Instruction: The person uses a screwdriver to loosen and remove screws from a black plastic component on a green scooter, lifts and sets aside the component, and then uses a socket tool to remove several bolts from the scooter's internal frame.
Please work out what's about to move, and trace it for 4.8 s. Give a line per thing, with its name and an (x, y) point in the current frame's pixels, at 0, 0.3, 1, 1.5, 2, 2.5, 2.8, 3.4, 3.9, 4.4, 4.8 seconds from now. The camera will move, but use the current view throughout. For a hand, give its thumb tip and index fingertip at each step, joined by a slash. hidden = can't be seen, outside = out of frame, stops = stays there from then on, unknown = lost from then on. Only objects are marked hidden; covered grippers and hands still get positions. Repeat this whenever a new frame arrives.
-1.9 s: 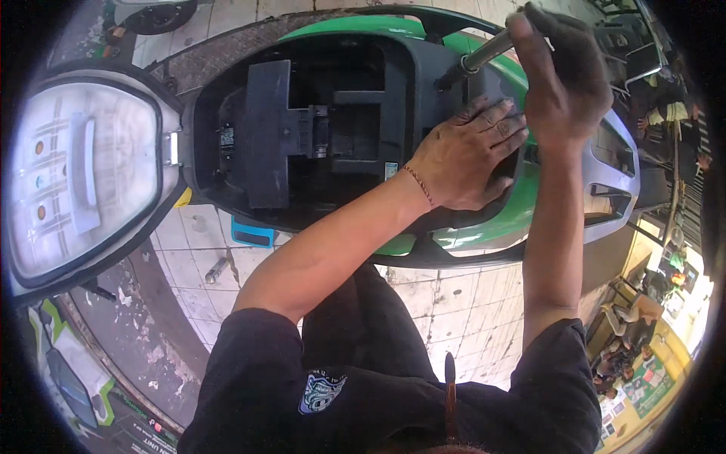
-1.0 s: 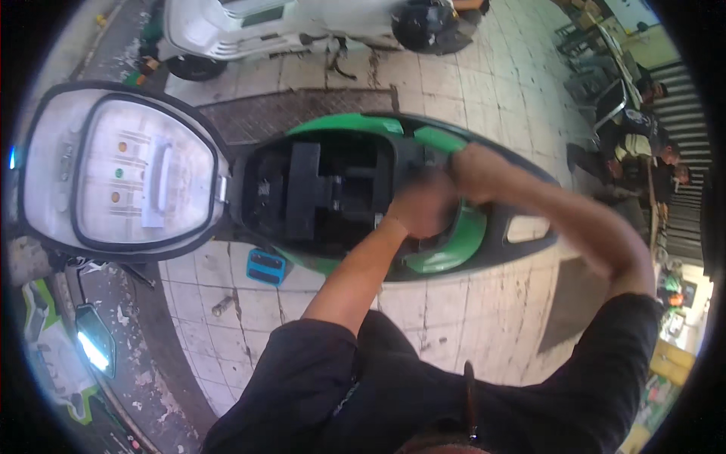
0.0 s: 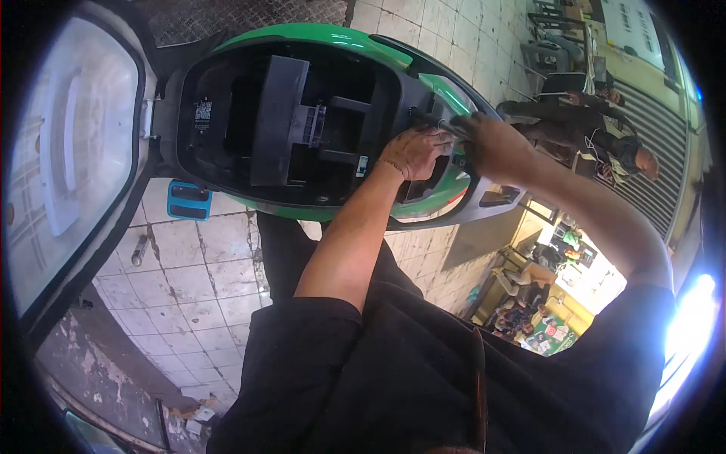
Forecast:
metal socket tool with extension bar: (449, 127) (449, 129) (452, 125) (463, 130) (457, 117) (469, 115) (455, 113) (451, 108) (454, 107) stops
left hand: (434, 159)/(452, 144) (437, 155)/(453, 143) (436, 155)/(452, 145) (439, 158)/(450, 146) (457, 141)/(448, 120) (449, 122)/(461, 111) (438, 114)/(444, 102) (444, 114)/(446, 102) (434, 108)/(437, 96) (450, 113)/(448, 99) (446, 110)/(446, 97)
right hand: (470, 145)/(465, 129) (470, 140)/(460, 123) (466, 140)/(464, 134) (477, 110)/(480, 105) (470, 113)/(475, 109) (478, 119)/(472, 113) (466, 112)/(454, 93) (474, 124)/(462, 109) (473, 113)/(462, 95) (468, 119)/(465, 106) (470, 106)/(470, 100)

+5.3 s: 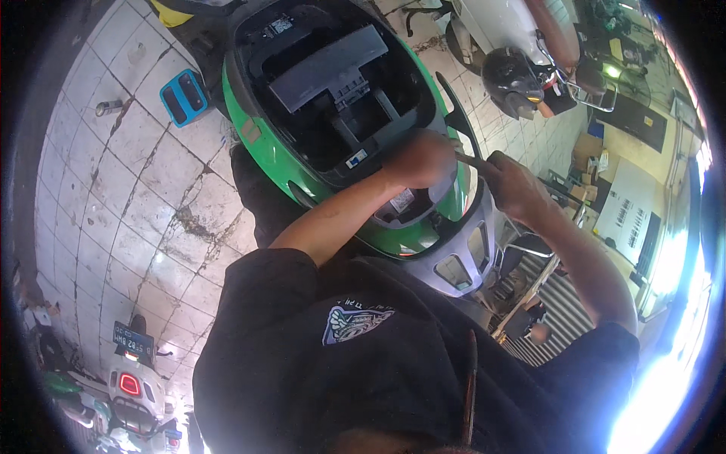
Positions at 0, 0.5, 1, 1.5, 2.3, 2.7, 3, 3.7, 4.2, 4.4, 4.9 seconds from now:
metal socket tool with extension bar: (471, 161) (474, 162) (467, 161) (455, 160) (468, 168) (461, 166) (463, 163) (376, 144) (341, 79) (325, 77) (307, 67)
left hand: (454, 165)/(461, 148) (455, 166)/(465, 150) (453, 167)/(462, 154) (449, 163)/(460, 151) (461, 171)/(460, 166) (452, 174)/(452, 168) (454, 174)/(456, 168) (282, 70)/(288, 58) (255, 49)/(249, 49) (256, 47)/(252, 45) (265, 15)/(275, 25)
right hand: (483, 178)/(478, 155) (487, 166)/(486, 159) (479, 175)/(482, 162) (470, 170)/(470, 161) (483, 148)/(478, 150) (505, 144)/(498, 143) (494, 149)/(490, 146) (400, 173)/(397, 183) (360, 109)/(353, 109) (347, 104)/(341, 111) (333, 83)/(338, 87)

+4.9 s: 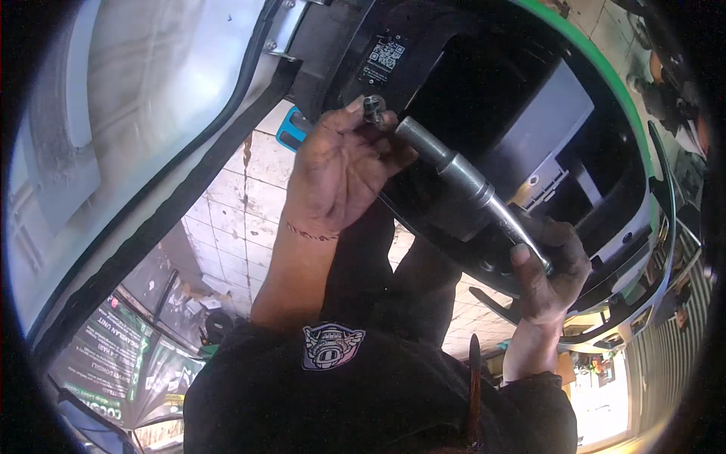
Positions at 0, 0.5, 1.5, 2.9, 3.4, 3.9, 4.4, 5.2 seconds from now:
metal socket tool with extension bar: (470, 186) (471, 181) (438, 179) (355, 121) (348, 180) (314, 154) (300, 166) (295, 207)
short metal bolt: (373, 110) (373, 137) (375, 120) hidden hidden hidden (358, 100) hidden
left hand: (346, 100)/(376, 112) (347, 118)/(371, 118) (367, 132)/(384, 115) (342, 168)/(335, 130) (366, 153)/(361, 131) (344, 137)/(330, 127) (325, 154)/(300, 140) (311, 208)/(288, 199)
right hand: (517, 252)/(524, 220) (516, 240)/(525, 209) (475, 237)/(486, 200) (363, 176)/(367, 159) (362, 208)/(343, 162) (410, 167)/(404, 139) (410, 154)/(402, 132) (377, 113)/(375, 104)

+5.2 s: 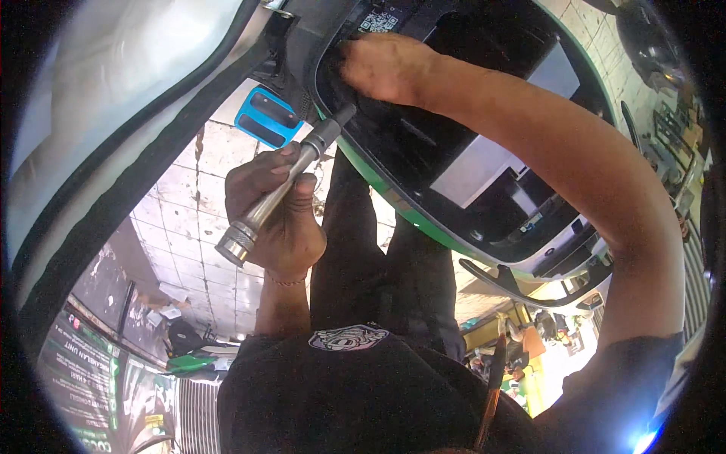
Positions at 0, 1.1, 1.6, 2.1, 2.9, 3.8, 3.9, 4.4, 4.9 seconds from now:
metal socket tool with extension bar: (289, 177) (288, 187) (297, 181) (307, 128) (306, 107) (319, 98) (312, 118) (341, 103) (352, 115)
left hand: (309, 178)/(281, 168) (316, 177)/(289, 169) (332, 163)/(307, 155) (340, 101)/(329, 93) (342, 92)/(328, 80) (329, 104)/(318, 73) (322, 97)/(318, 73) (341, 99)/(335, 85) (367, 113)/(362, 85)
right hand: (361, 84)/(358, 76) (362, 76)/(357, 66) (361, 72)/(358, 61) (373, 14)/(387, 16) (405, 13)/(403, 16) (338, 139)/(330, 110) (329, 150)/(316, 119) (353, 148)/(343, 111) (362, 155)/(341, 111)

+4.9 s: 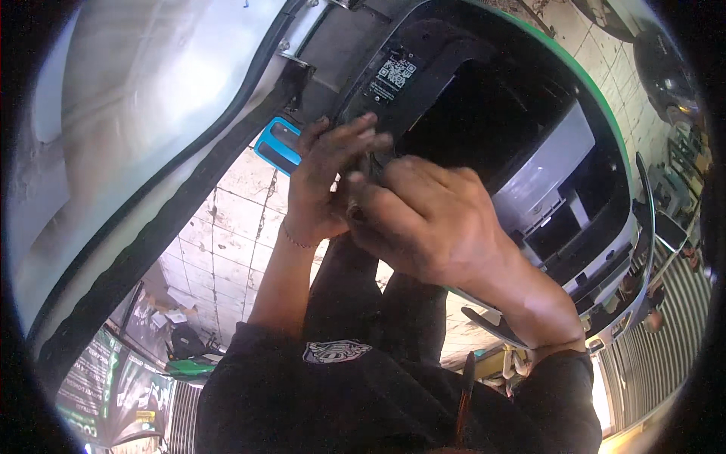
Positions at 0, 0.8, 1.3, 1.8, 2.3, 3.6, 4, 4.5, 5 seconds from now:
metal socket tool with extension bar: (363, 182) (332, 183) (336, 184) (337, 188) (338, 193) (339, 192) (348, 187) (399, 12) (460, 13)
left hand: (379, 175)/(376, 146) (365, 160)/(365, 150) (372, 163)/(364, 153) (376, 164)/(364, 155) (379, 167)/(364, 157) (379, 165)/(364, 158) (377, 166)/(370, 155) (409, 38)/(414, 6) outside
right hand: (370, 223)/(351, 187) (408, 63)/(422, 56) (437, 43)/(459, 40) (440, 48)/(446, 42) (438, 48)/(438, 33) (429, 46)/(442, 40) (433, 46)/(437, 49) outside outside

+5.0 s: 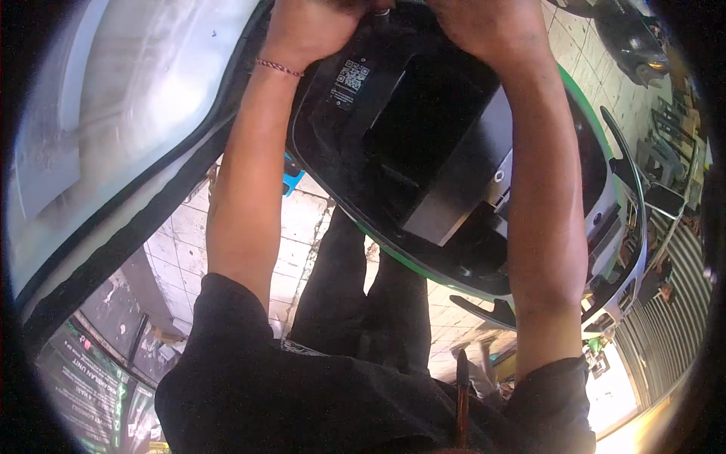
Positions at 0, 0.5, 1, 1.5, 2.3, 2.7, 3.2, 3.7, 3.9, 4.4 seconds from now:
metal socket tool with extension bar: (383, 9) (379, 23) (375, 24) (372, 26) hidden hidden hidden (374, 22) (378, 6) (374, 13)
left hand: outside (373, 6)/outside (370, 1)/outside (376, 6)/outside (394, 9)/outside (401, 17)/outside (413, 25)/outside (402, 23)/(393, 8) (400, 18)/outside (395, 29)/outside
right hand: outside outside outside outside outside outside outside outside (399, 4)/outside (368, 6)/outside

